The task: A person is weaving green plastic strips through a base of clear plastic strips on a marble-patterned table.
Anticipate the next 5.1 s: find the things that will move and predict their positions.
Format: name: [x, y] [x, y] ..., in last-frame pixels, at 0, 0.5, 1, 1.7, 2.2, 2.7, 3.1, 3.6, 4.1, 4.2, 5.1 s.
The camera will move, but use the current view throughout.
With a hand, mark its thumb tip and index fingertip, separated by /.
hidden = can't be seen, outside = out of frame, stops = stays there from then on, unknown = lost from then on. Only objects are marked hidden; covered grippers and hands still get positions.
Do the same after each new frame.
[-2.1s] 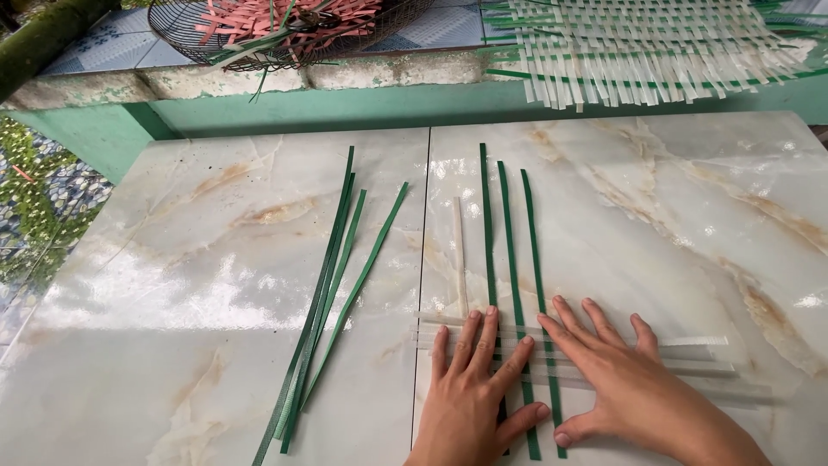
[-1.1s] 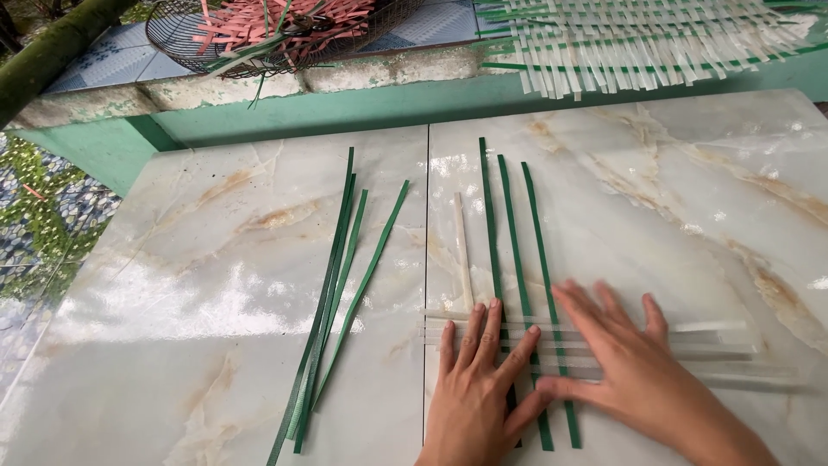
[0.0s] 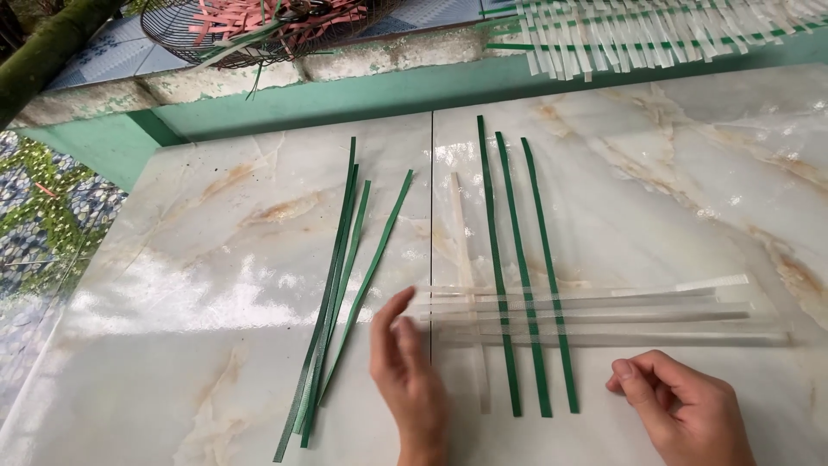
green plastic strip: [367, 281] [367, 281] [367, 281] [367, 281] [367, 281] [367, 281] [367, 281] [344, 272] [360, 261] [383, 221] [525, 200]
left hand: [402, 324]/[414, 294] [355, 338]/[385, 346] [356, 349]/[381, 386] [371, 356]/[414, 356] [407, 386]/[435, 397] [394, 341]/[417, 347] [398, 205]/[397, 202] [371, 207]/[370, 187] [369, 201]/[378, 189] [377, 188]/[385, 175] [509, 221]/[513, 209]
right hand: [623, 369]/[619, 394] [713, 358]/[729, 395] [809, 376]/[758, 396] [722, 356]/[689, 383] unknown

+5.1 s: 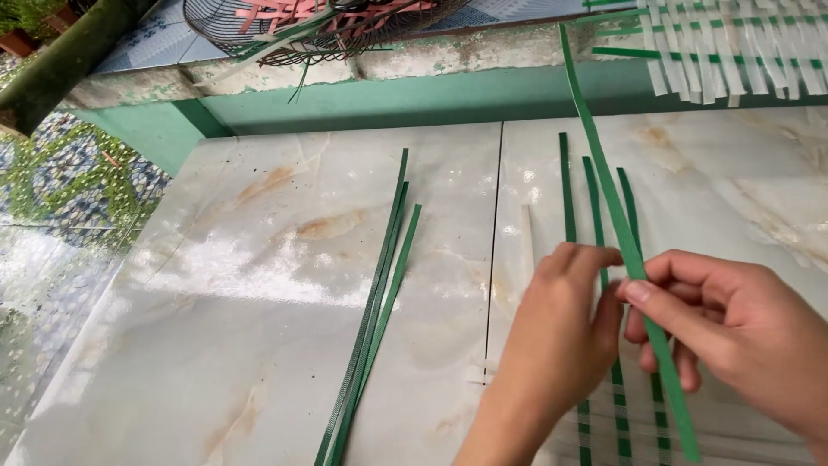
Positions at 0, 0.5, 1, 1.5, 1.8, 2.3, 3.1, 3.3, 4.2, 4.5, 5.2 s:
green plastic strip: [630, 252] [808, 168] [740, 191] [739, 185] [722, 192] [692, 207] [735, 237] [784, 281] [753, 320] [732, 317] [744, 317]
lattice of clear and green plastic strips: [647, 417] [647, 417] [647, 417] [647, 417] [647, 417] [647, 417] [622, 437] outside outside outside outside
left hand: [613, 286]/[617, 266] [621, 329]/[589, 263] [598, 342]/[584, 271] [620, 386]/[581, 288] [638, 383]/[579, 298] [637, 392]/[576, 296] [638, 414]/[574, 301] [631, 431]/[588, 332] outside/[608, 362] [662, 464]/[607, 360] outside/[607, 362]
right hand: [626, 290]/[631, 323] [742, 264]/[713, 265] [702, 280]/[694, 284] [698, 278]/[692, 288] [692, 276]/[696, 286] [674, 278]/[676, 289] [687, 325]/[675, 324] [717, 360]/[700, 362] [706, 365]/[702, 365] [698, 362]/[692, 354] [701, 372]/[702, 370]

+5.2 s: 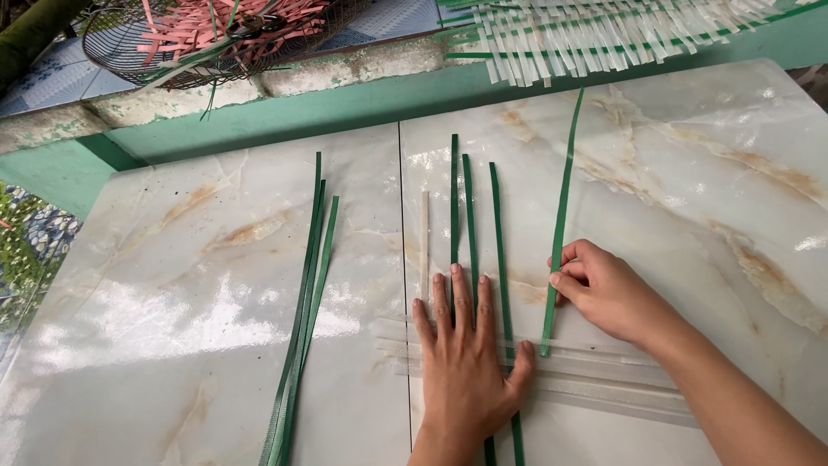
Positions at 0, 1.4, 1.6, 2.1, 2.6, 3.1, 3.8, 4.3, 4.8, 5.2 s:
green plastic strip: [561, 223] [598, 223] [612, 217] [613, 216] [627, 216] [616, 240] [633, 215] [648, 218] [638, 232] [630, 247]
left hand: [527, 342]/[485, 278] [557, 356]/[482, 273] [559, 358]/[481, 274] [562, 362]/[481, 273] [565, 363]/[482, 272] [565, 369]/[482, 273] [549, 349]/[482, 275] stops
right hand: [555, 275]/[559, 276] [597, 286]/[614, 290] [601, 282]/[619, 290] [621, 295]/[639, 295] [634, 299]/[654, 303] [620, 298]/[625, 300] [632, 294]/[650, 301] [629, 299]/[648, 309] [630, 309]/[645, 317] [626, 297]/[616, 298]

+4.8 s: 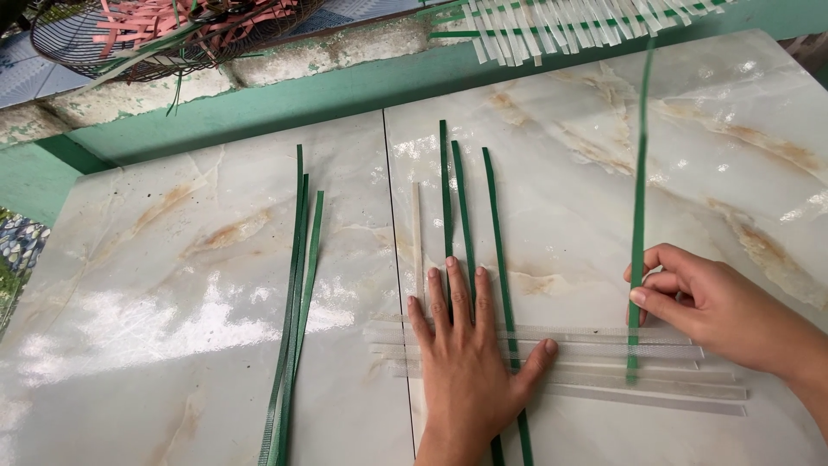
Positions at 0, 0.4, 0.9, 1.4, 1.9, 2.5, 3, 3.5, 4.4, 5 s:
green plastic strip: [640, 214] [632, 229] [671, 209] [683, 225] [671, 216] [659, 205] [652, 213] [657, 213] [608, 251] [583, 295]
right hand: [634, 294]/[650, 302] [630, 282]/[619, 284] [654, 305]/[663, 303] [656, 314]/[653, 317] [658, 310]/[669, 315] [676, 317]/[685, 314] [621, 310]/[643, 320] [608, 312]/[628, 322] [601, 316]/[630, 333] [607, 389]/[586, 297]

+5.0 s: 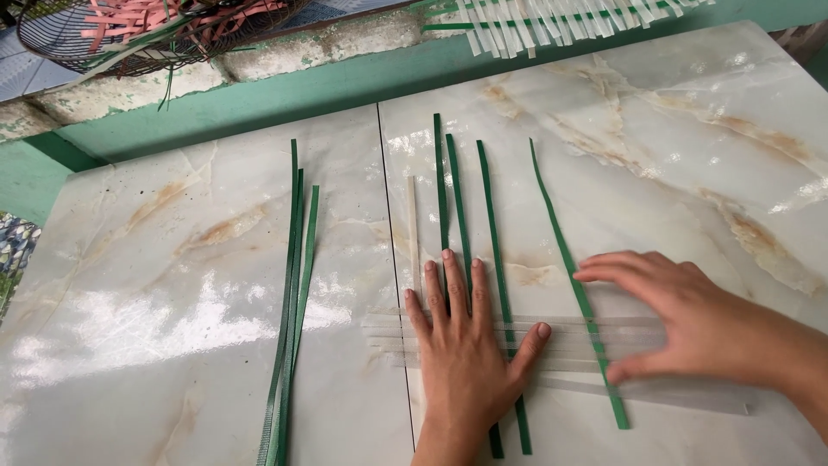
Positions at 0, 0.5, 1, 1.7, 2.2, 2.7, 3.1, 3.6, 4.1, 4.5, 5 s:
green plastic strip: [577, 285] [528, 296] [526, 301] [555, 303] [554, 302] [555, 296] [555, 302] [561, 312] [561, 318] [565, 319] [570, 315]
lattice of clear and green plastic strips: [516, 348] [516, 348] [522, 350] [532, 351] [538, 353] [539, 347] [543, 355] [548, 370] [553, 380] [555, 384] [563, 380]
left hand: [546, 325]/[476, 259] [537, 318]/[480, 259] [526, 317]/[478, 262] [497, 420]/[442, 310] [484, 429]/[449, 309] [484, 421]/[445, 317] [487, 430]/[450, 317] [489, 457]/[455, 327] outside/[457, 330] [492, 417]/[460, 331] [476, 397]/[465, 337]
right hand: [600, 375]/[580, 286] [552, 432]/[526, 302] [547, 430]/[527, 302] [579, 410]/[542, 296] [585, 418]/[536, 285] [569, 414]/[542, 293] [578, 423]/[552, 288] [583, 439]/[543, 297] [587, 441]/[542, 303] [585, 423]/[552, 305] [591, 385]/[547, 303]

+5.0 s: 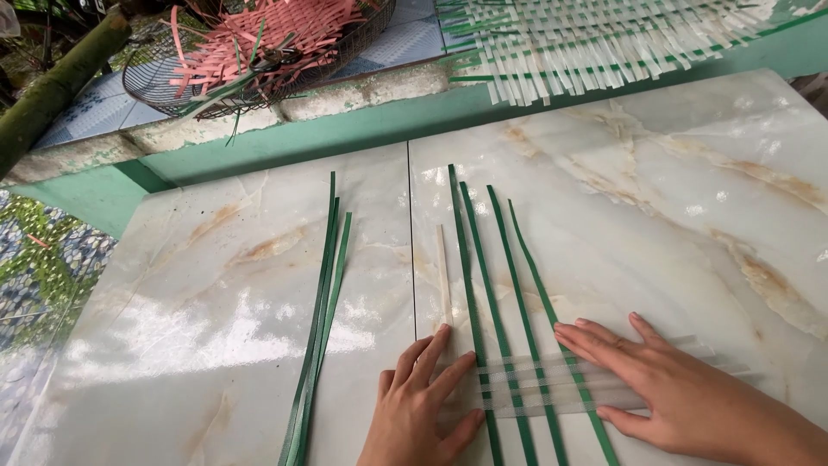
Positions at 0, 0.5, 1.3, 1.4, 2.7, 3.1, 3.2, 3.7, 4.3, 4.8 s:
green plastic strip: [560, 337] [556, 321] [551, 310] stops
green plastic strip: [325, 337] [325, 337] [325, 337] [325, 337] [330, 329] [327, 337] [323, 339] [337, 356] [325, 324] hidden
long dark green plastic strip: [314, 321] [314, 321] [314, 321] [314, 321] [313, 322] [311, 323] [300, 329] [308, 328] [296, 321] [288, 324]
lattice of clear and green plastic strips: [540, 386] [537, 369] [526, 356] stops
left hand: [481, 415]/[473, 358] [502, 434]/[472, 345] [502, 435]/[473, 343] [502, 435]/[473, 343] [308, 380]/[301, 366] [292, 384]/[293, 371] [287, 381]/[286, 367] [321, 374]/[319, 374] [304, 370]/[308, 375] [507, 392]/[518, 381]

